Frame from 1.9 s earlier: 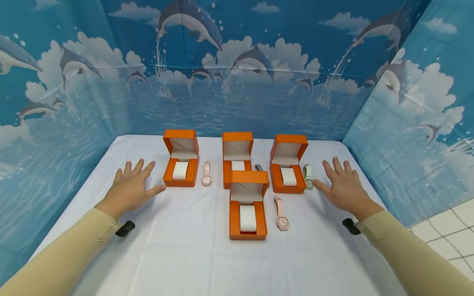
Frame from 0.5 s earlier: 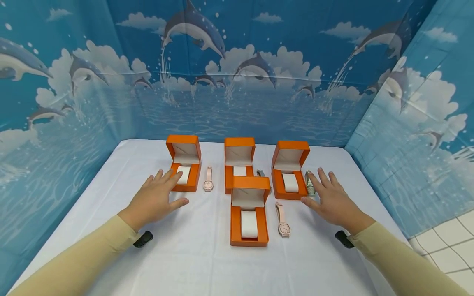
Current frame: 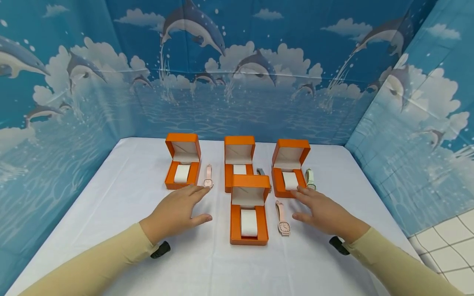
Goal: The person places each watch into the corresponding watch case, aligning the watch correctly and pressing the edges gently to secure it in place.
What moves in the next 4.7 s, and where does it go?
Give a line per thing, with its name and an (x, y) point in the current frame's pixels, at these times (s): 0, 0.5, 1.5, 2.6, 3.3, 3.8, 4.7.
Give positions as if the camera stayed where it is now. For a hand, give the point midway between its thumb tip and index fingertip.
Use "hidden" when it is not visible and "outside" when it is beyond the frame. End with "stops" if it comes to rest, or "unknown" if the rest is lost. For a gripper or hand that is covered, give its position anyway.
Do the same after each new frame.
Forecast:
pink wristwatch: (284, 227) (284, 227) (282, 226) (282, 225) (283, 221) (292, 205) (270, 189)
white watch cushion: (249, 222) (249, 222) (249, 222) (249, 219) (248, 215) (249, 205) (253, 187)
left hand: (218, 203) (241, 217) (252, 222) (254, 219) (252, 215) (253, 206) (256, 183)
right hand: (299, 204) (292, 228) (288, 231) (288, 229) (290, 224) (297, 209) (276, 192)

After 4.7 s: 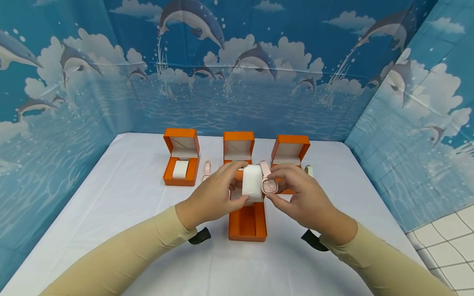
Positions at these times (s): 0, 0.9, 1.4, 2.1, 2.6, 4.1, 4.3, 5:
pink wristwatch: (270, 186) (264, 192) (262, 191) (261, 189) (260, 188) stops
right hand: (276, 189) (270, 184) (270, 185) (269, 181) (268, 181) (264, 177) stops

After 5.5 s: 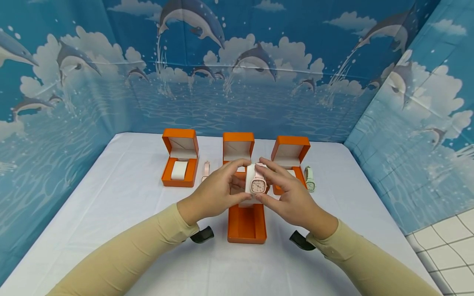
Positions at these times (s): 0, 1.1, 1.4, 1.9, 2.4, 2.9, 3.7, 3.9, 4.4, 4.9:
pink wristwatch: (258, 186) (259, 183) (258, 182) (257, 185) (258, 185) (258, 186) (256, 187) (256, 188) (255, 193) (255, 200)
white watch cushion: (252, 181) (253, 182) (252, 182) (252, 182) (253, 182) (253, 182) (253, 184) (253, 184) (253, 190) (252, 196)
left hand: (259, 179) (260, 182) (259, 181) (259, 181) (259, 180) (260, 181) (259, 182) (259, 183) (257, 187) (258, 195)
right hand: (264, 181) (263, 179) (263, 181) (263, 182) (264, 180) (263, 182) (263, 183) (264, 183) (267, 189) (266, 198)

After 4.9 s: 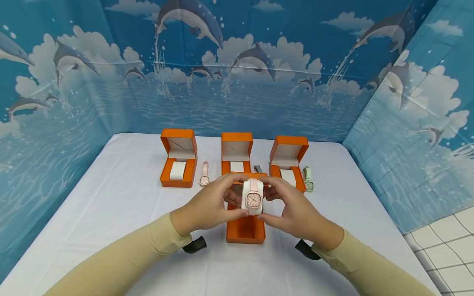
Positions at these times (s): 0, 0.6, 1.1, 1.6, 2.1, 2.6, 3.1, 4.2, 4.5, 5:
pink wristwatch: (253, 200) (252, 207) (250, 210) (250, 212) (249, 213) (249, 214) stops
white watch cushion: (251, 197) (249, 204) (249, 208) (249, 211) (248, 212) (247, 214) (247, 215) stops
left hand: (257, 195) (255, 205) (253, 208) (252, 212) (252, 213) (251, 214) (250, 215) stops
right hand: (265, 198) (263, 205) (263, 208) (262, 212) (262, 214) (260, 214) (257, 216) stops

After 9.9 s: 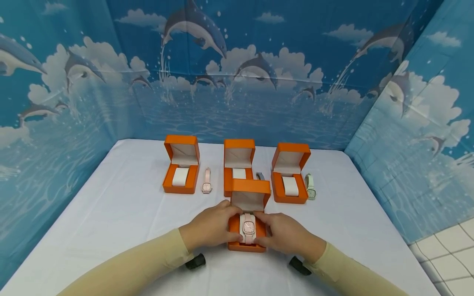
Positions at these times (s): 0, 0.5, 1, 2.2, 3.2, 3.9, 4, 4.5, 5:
left hand: (251, 226) (251, 203) (242, 177) (246, 186) (246, 190) (246, 194) (246, 195) (246, 198) (247, 203)
right hand: (259, 227) (265, 211) (279, 175) (270, 185) (271, 190) (269, 195) (269, 196) (269, 199) (268, 204)

